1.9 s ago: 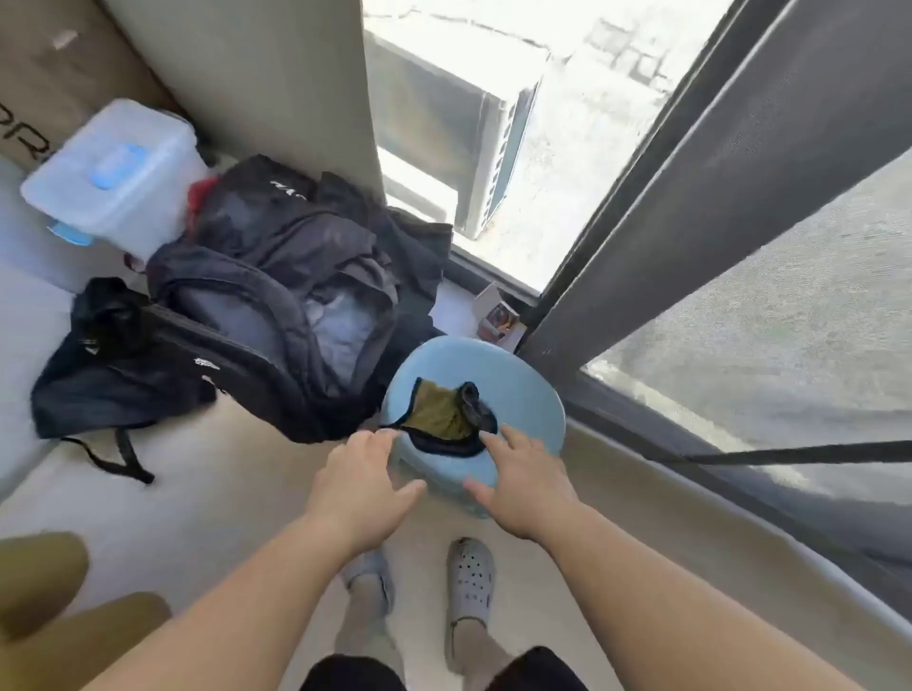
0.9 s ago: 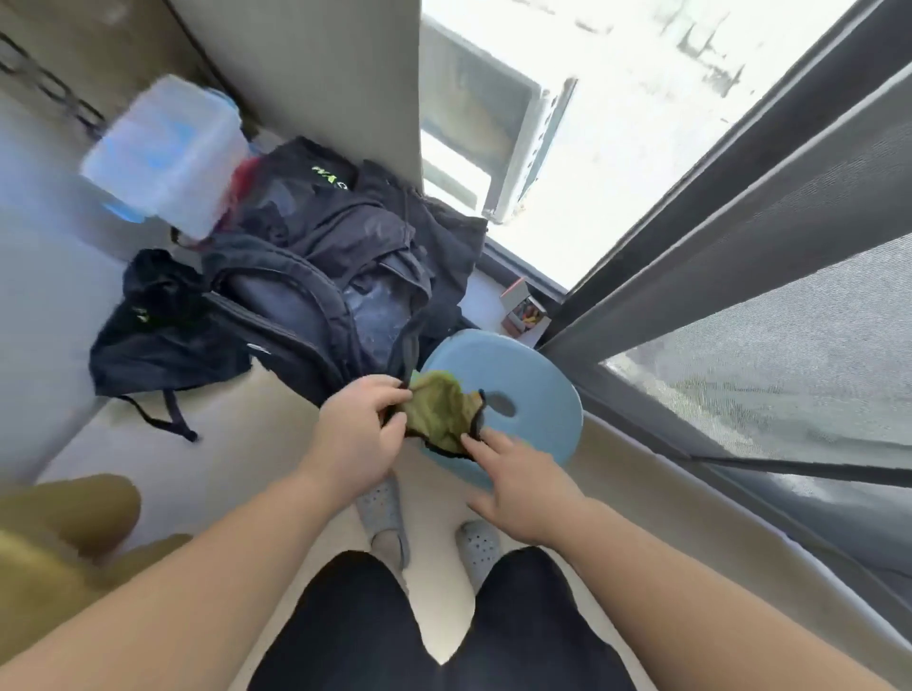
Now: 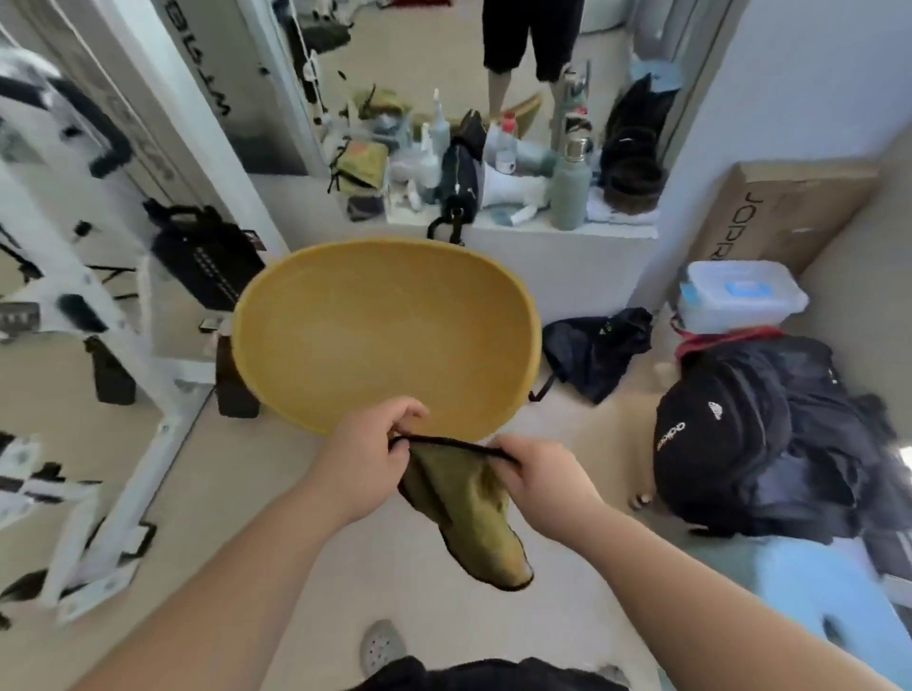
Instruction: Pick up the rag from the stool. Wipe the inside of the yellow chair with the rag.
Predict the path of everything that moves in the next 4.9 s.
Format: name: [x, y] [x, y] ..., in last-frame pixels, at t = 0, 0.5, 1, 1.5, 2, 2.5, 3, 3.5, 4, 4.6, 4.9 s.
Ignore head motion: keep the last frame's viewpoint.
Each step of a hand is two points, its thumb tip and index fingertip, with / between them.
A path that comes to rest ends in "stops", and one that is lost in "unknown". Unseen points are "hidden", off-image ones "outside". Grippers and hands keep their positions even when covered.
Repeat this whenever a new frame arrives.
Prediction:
olive and dark gray rag: [466, 507] [319, 385] [294, 335] [351, 328] [362, 375] [363, 386] [336, 407] [340, 403] [334, 399] [323, 385] [318, 412]
left hand: [401, 438]/[430, 422] [258, 364]/[266, 363] [250, 331]/[261, 333] [301, 330]/[321, 328] [278, 390]/[276, 383] [288, 386]/[287, 373] [289, 406]/[279, 400] [282, 407]/[275, 401] [280, 407]/[274, 399] [276, 402]/[268, 387] [273, 402]/[270, 387]
right hand: [493, 457]/[489, 463] [356, 362]/[354, 362] [327, 328]/[325, 331] [342, 344]/[342, 343] [328, 375]/[347, 367] [334, 380]/[360, 361] [314, 414]/[320, 392] [314, 409]/[325, 386] [307, 403]/[323, 380] [296, 391]/[314, 367] [300, 416]/[305, 393]

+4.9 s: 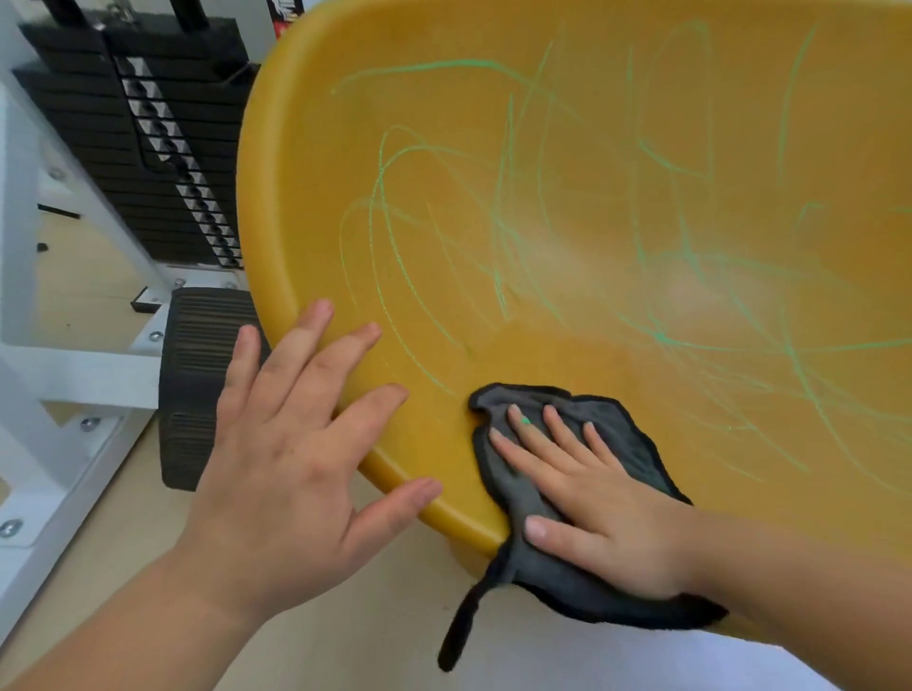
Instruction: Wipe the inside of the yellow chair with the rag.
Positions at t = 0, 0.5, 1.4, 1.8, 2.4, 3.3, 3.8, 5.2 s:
olive and dark gray rag: [584, 499] [546, 469] [513, 342] [503, 384] [505, 331] [508, 418] [507, 420] [517, 366]
left hand: [429, 466]/[387, 403] [362, 439]/[347, 400] [327, 430]/[361, 398] [329, 411]/[355, 397] [357, 406]/[357, 404] [381, 361]/[319, 225] [313, 234]/[257, 78] [268, 166]/[212, 47]
right hand: [517, 517]/[496, 424] [487, 505]/[471, 409] [428, 337]/[459, 278] [454, 387]/[438, 329] [448, 312]/[456, 269] [429, 424]/[427, 360] [424, 417]/[427, 353] [408, 347]/[452, 299]

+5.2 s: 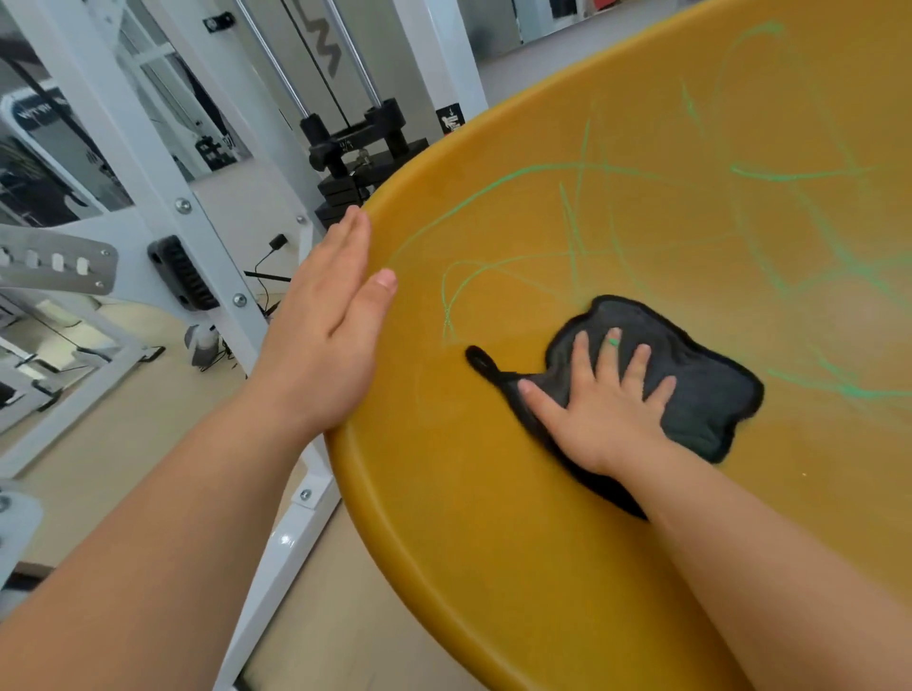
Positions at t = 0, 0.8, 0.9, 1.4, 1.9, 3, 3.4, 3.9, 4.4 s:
olive and dark gray rag: [641, 396] [481, 431] [493, 433] [514, 411] [674, 453] [714, 474] [501, 395] [712, 387] [510, 388]
left hand: [380, 269]/[362, 205] [372, 267]/[361, 216] [370, 267]/[360, 218] [400, 245]/[376, 179] [392, 193]/[391, 162] [390, 204]/[389, 172] [389, 204]/[385, 173] [388, 209]/[386, 177] [395, 206]/[386, 177]
right hand: [522, 377]/[576, 332] [377, 438]/[404, 356] [413, 450]/[428, 362] [405, 430]/[440, 353] [540, 411]/[620, 404] [596, 492]/[634, 434] [407, 359]/[471, 343] [557, 390]/[679, 350] [432, 405]/[471, 371]

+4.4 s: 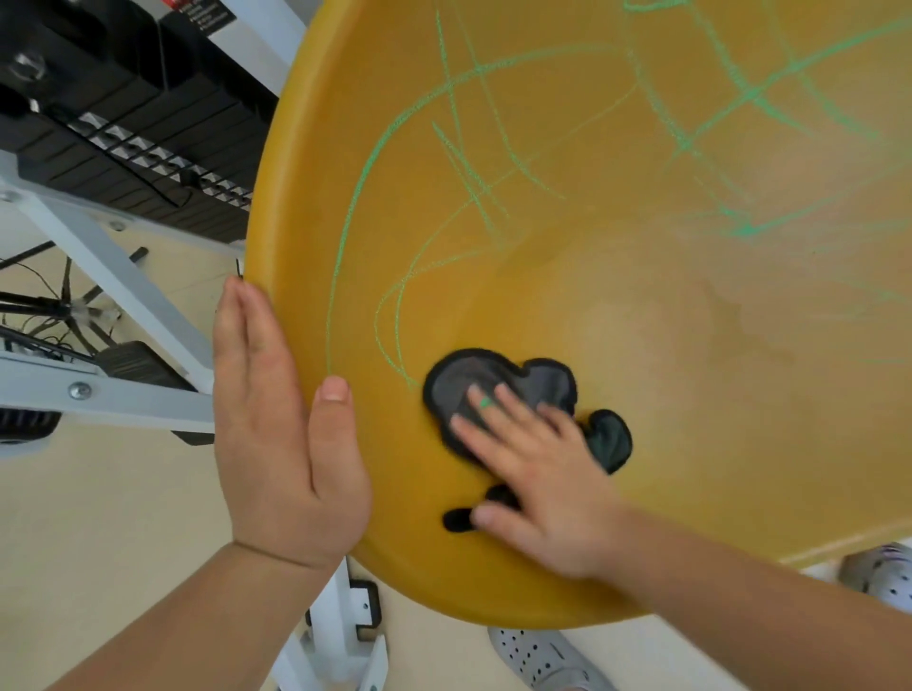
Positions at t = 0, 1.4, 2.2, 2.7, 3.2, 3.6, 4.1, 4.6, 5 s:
olive and dark gray rag: [516, 425] [445, 289] [396, 251] [475, 406] [473, 278] [440, 186] [428, 197] [464, 253] [657, 378]
left hand: [321, 373]/[243, 291] [301, 378]/[251, 291] [294, 376]/[253, 290] [294, 378]/[250, 287] [293, 371]/[252, 289] [295, 369]/[252, 283] [297, 370]/[251, 287] [304, 370]/[254, 283] [321, 375]/[245, 288]
right hand: [473, 500]/[460, 407] [386, 292]/[406, 230] [329, 304]/[349, 219] [503, 486]/[447, 380] [402, 269]/[411, 206] [352, 173]/[391, 112] [346, 199]/[380, 124] [389, 258]/[413, 185] [576, 336]/[618, 307]

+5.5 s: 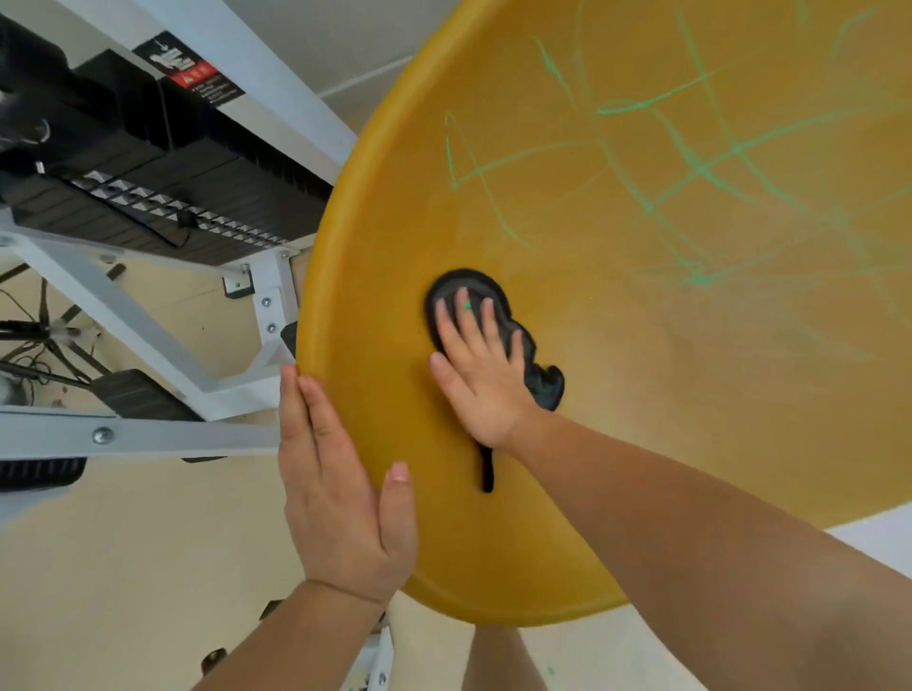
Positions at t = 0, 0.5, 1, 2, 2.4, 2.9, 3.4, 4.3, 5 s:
olive and dark gray rag: [487, 346] [407, 320] [617, 386] [447, 184] [467, 193] [470, 177] [572, 94] [522, 325] [694, 430]
left hand: [386, 444]/[304, 375] [385, 437]/[311, 362] [433, 214]/[378, 60] [403, 153]/[396, 87] [402, 153]/[396, 89] [402, 152]/[398, 88] [403, 150]/[401, 85] [427, 219]/[397, 81] [545, 387]/[544, 277]
right hand: [433, 354]/[442, 300] [352, 325]/[380, 254] [562, 332]/[596, 319] [387, 178]/[424, 119] [420, 167]/[468, 122] [406, 189]/[457, 124] [515, 46]/[583, 25] [456, 356]/[468, 303] [614, 478]/[614, 423]

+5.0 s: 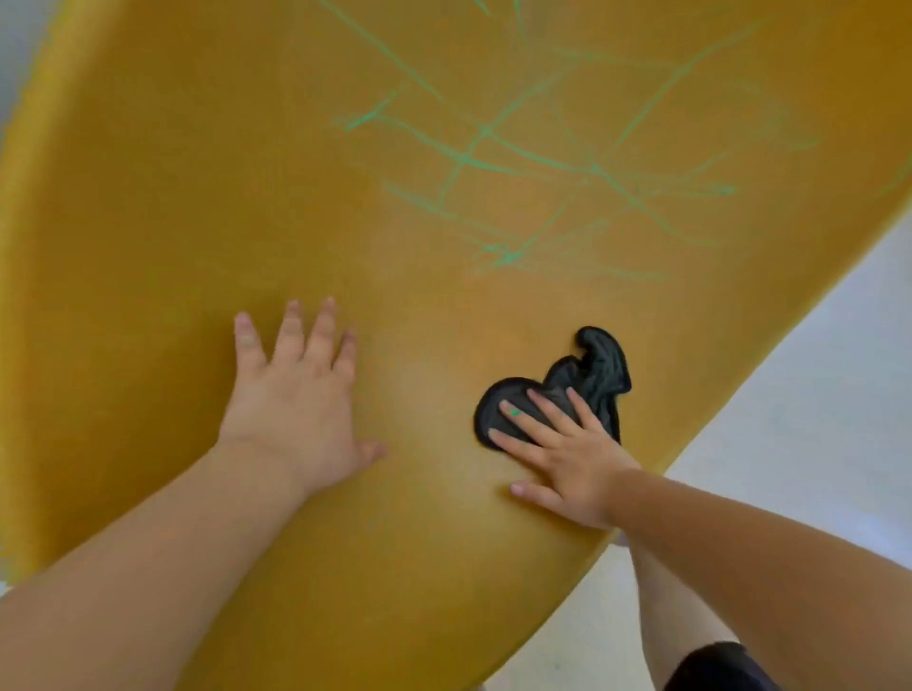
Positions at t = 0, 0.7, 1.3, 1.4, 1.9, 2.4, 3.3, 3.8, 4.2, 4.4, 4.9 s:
olive and dark gray rag: [559, 402] [566, 424] [554, 443] [584, 410] [507, 435] [566, 313] [686, 414] [814, 214] [816, 189] [813, 95] outside
left hand: [393, 431]/[349, 317] [473, 501]/[430, 353] [472, 503]/[435, 352] [471, 501]/[436, 350] [448, 522]/[375, 406] [467, 528]/[388, 452] [615, 428]/[560, 385] [721, 340]/[672, 294] [688, 279]/[648, 246] [680, 276]/[645, 246] [691, 281]/[646, 248]
right hand: [507, 482]/[490, 425] [528, 513]/[501, 454] [501, 519]/[482, 465] [552, 494]/[523, 446] [467, 531]/[442, 471] [483, 355]/[490, 301] [701, 516]/[641, 463] [784, 338]/[715, 267] [784, 279]/[722, 232] [741, 205]/[709, 131] [777, 120]/[748, 46]

